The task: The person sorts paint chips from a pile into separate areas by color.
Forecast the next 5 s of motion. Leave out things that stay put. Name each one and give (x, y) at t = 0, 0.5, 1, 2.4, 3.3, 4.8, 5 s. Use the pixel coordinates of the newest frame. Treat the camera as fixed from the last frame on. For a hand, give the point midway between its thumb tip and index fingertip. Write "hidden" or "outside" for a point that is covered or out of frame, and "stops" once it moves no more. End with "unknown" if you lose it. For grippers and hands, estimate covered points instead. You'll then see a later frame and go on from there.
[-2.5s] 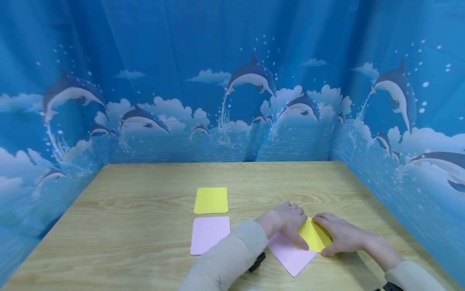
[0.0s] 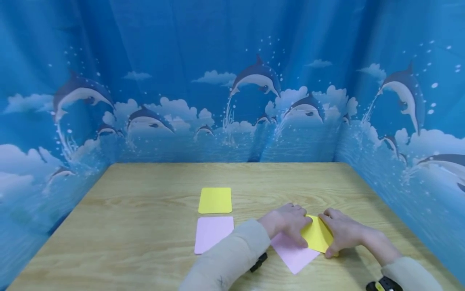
yellow square paint chip: (318, 233) (316, 231) (307, 222) (243, 199) (219, 196) (216, 200) (215, 200)
left hand: (310, 236) (308, 233) (296, 226) (236, 201) (210, 197) stops
right hand: (321, 236) (320, 234) (313, 225) (251, 201) (228, 197) (224, 197) (227, 194)

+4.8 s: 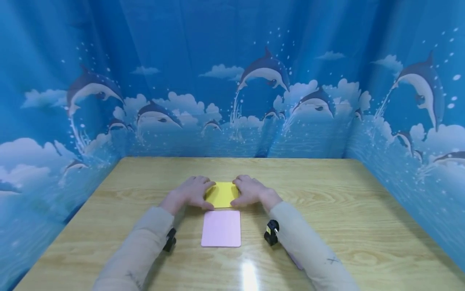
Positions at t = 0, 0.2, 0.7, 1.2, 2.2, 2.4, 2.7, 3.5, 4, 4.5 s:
pink square paint chip: (296, 259) (296, 259) (296, 259) (296, 259) (302, 244) (299, 245) (296, 244) stops
left hand: (214, 195) (214, 194) (222, 193) (239, 202) (278, 235) (285, 240) (285, 245) stops
right hand: (231, 192) (233, 189) (248, 190) (271, 198) (304, 238) (300, 240) stops

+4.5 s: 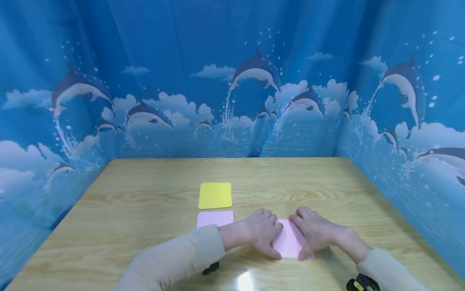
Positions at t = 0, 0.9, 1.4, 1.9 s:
pink square paint chip: (288, 238) (288, 239) (279, 223) (248, 213)
left hand: (279, 245) (279, 244) (270, 230) (241, 221)
right hand: (292, 238) (295, 241) (285, 225) (255, 215)

